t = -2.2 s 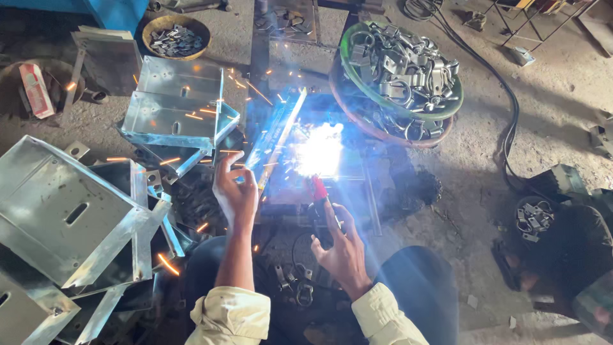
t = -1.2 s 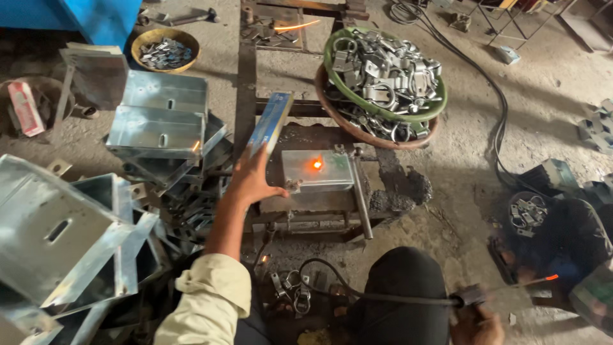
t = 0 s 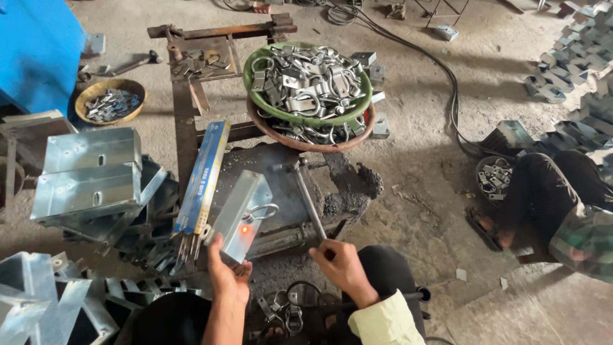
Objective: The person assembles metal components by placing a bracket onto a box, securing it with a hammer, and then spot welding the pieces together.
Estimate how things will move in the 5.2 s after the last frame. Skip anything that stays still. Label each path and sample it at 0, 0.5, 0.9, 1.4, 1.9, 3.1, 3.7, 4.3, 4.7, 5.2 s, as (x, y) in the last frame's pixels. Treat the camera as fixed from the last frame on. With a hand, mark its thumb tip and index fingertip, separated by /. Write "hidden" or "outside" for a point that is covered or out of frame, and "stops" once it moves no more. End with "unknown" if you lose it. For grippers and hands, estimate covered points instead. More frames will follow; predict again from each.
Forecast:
slotted galvanized metal box: (86, 195) (86, 195) (86, 195) (156, 199) (242, 205) (274, 244) (258, 244) (273, 239) stops
metal bracket with ring: hidden hidden hidden hidden hidden (303, 104) (267, 246) (262, 223) (267, 229) (275, 237)
left hand: (215, 235)/(230, 239) (233, 93)/(233, 82) (150, 187)/(116, 184) (176, 223)/(163, 218) (197, 222)/(205, 211) (276, 252)/(269, 242) (271, 262)/(251, 229) (257, 233)/(248, 226) (277, 255)/(276, 253) (291, 279)/(284, 257)
right hand: (313, 252)/(321, 258) (301, 264)/(312, 267) (301, 267)/(305, 266) (300, 262)/(306, 261) (300, 264)/(306, 263) (297, 113)/(310, 88) (265, 226)/(253, 202) (274, 239)/(272, 232) (281, 235)/(279, 228) (312, 225)/(322, 216)

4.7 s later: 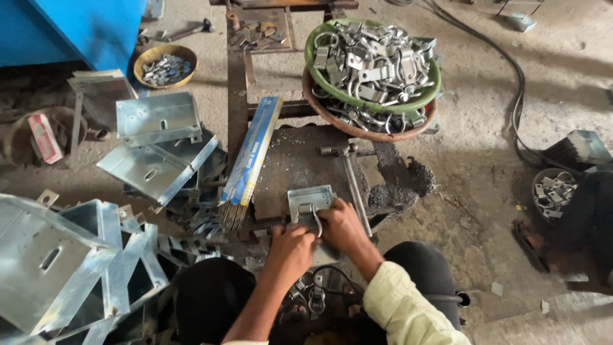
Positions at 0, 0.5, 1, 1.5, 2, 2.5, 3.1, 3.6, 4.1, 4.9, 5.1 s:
slotted galvanized metal box: (314, 220) (311, 222) (314, 222) (316, 223) (318, 224) (315, 226) (315, 205) (297, 178) (292, 175) (298, 177) (293, 174)
metal bracket with ring: (308, 214) (315, 222) (320, 220) (321, 225) (325, 224) (320, 226) hidden hidden hidden hidden hidden
ball-peen hammer: (355, 189) (350, 184) (361, 200) (360, 272) (533, 344) (406, 264) (384, 250) (353, 227) (316, 221) (339, 204) (350, 207)
left hand: (317, 241)/(316, 240) (327, 267)/(322, 244) (319, 264)/(327, 233) (325, 261)/(328, 250) (330, 259)/(332, 247) (323, 258)/(326, 260) (326, 197)/(314, 201) (302, 136)/(295, 157) (301, 134)/(295, 154) (306, 132)/(300, 151) (290, 127)/(289, 148)
right hand: (321, 222)/(319, 214) (351, 216)/(363, 209) (361, 230)/(365, 226) (362, 310)/(378, 269) (413, 325)/(422, 306) (403, 292)/(428, 256) (380, 276)/(393, 250) (356, 258)/(367, 235) (339, 245)/(339, 222) (350, 224)/(353, 201) (361, 223)/(363, 201)

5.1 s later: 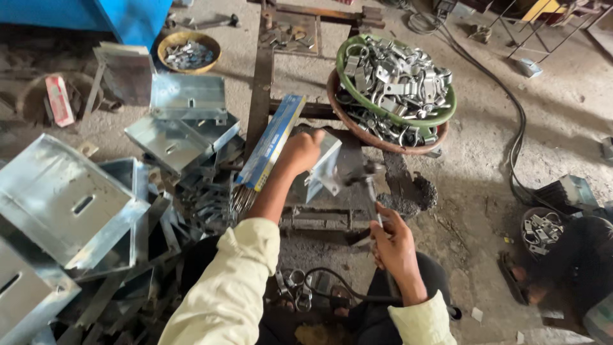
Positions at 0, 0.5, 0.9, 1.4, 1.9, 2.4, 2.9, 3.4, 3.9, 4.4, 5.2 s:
red and black electrode holder: hidden hidden hidden hidden (503, 226) (360, 214) (348, 213) stops
ball-peen hammer: (372, 201) (367, 183) (365, 176) stops
left hand: (316, 127)/(310, 146) (303, 199)/(296, 207) (298, 150)/(289, 134) (305, 167)/(307, 162) (306, 162)/(304, 160) (308, 166)/(305, 162) (306, 166)/(306, 162) stops
right hand: (372, 223)/(375, 203) (361, 197)/(366, 181) (463, 305)/(460, 305) (446, 311)/(443, 307) (528, 248)/(503, 218) (343, 221)/(372, 210) (325, 227)/(359, 211) (323, 227)/(354, 210) stops

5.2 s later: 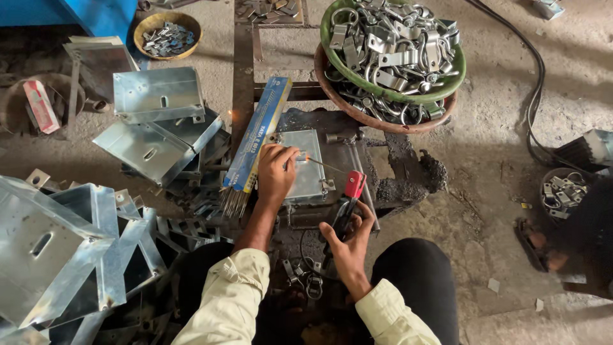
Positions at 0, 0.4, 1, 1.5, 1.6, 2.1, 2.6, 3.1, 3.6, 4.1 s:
red and black electrode holder: (347, 204) (346, 204) (346, 204) (355, 202) (352, 201) (343, 201) (352, 200) (495, 274) hidden hidden
left hand: (294, 156)/(295, 150) (292, 157)/(294, 152) (290, 156)/(295, 150) (295, 154)/(295, 149) (295, 155)/(295, 149) (290, 155)/(294, 150) (292, 155)/(294, 147) (294, 155)/(296, 148) (333, 190)/(274, 176) (323, 184)/(267, 174)
right hand: (322, 224)/(356, 202) (321, 225)/(354, 201) (323, 224)/(353, 202) (333, 219)/(367, 199) (329, 220)/(361, 199) (318, 223)/(351, 198) (328, 218)/(364, 195) (525, 284)/(498, 256) (480, 300)/(483, 297) (423, 289)/(421, 281)

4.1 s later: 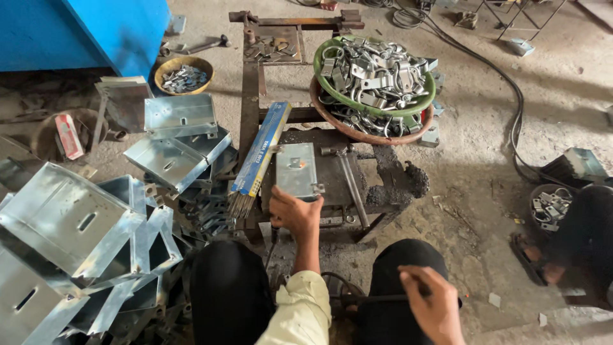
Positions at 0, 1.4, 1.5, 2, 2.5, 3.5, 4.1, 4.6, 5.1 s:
red and black electrode holder: hidden hidden hidden hidden (464, 253) (348, 206) stops
slotted galvanized metal box: (296, 172) (316, 208) (316, 209) (312, 182) (306, 178) stops
left hand: (320, 197)/(272, 189) (278, 234)/(323, 228) (280, 235)/(325, 230) (287, 209)/(282, 161) (280, 207)/(263, 179) (262, 200)/(255, 189) (265, 201)/(259, 191) stops
right hand: (406, 275)/(405, 269) (308, 257)/(316, 215) (316, 267)/(344, 225) (475, 310)/(431, 344) (488, 263)/(472, 246) (332, 226)/(357, 201) (331, 229)/(355, 202) (338, 226)/(356, 201) (339, 224)/(355, 200)

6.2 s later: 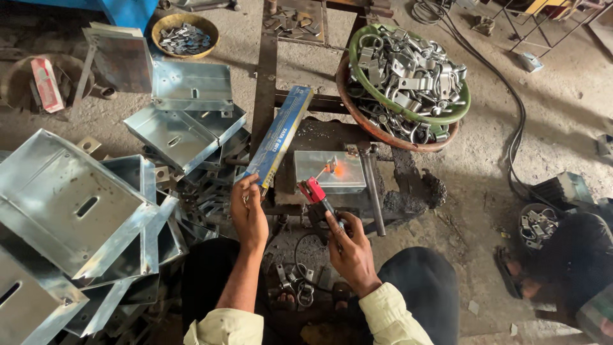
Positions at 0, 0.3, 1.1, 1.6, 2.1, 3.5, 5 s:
slotted galvanized metal box: (329, 171) (329, 171) (329, 171) (329, 171) (329, 171) (340, 181) hidden
left hand: (254, 185)/(256, 176) (253, 185)/(255, 175) (251, 185)/(253, 176) (251, 185)/(253, 176) (252, 184)/(254, 176) (326, 191)/(290, 171) (138, 213)/(111, 204)
right hand: (332, 235)/(327, 211) (333, 237)/(328, 211) (328, 233)/(324, 210) (327, 234)/(323, 211) (329, 233)/(326, 210) (465, 282)/(461, 287) (352, 231)/(359, 234)

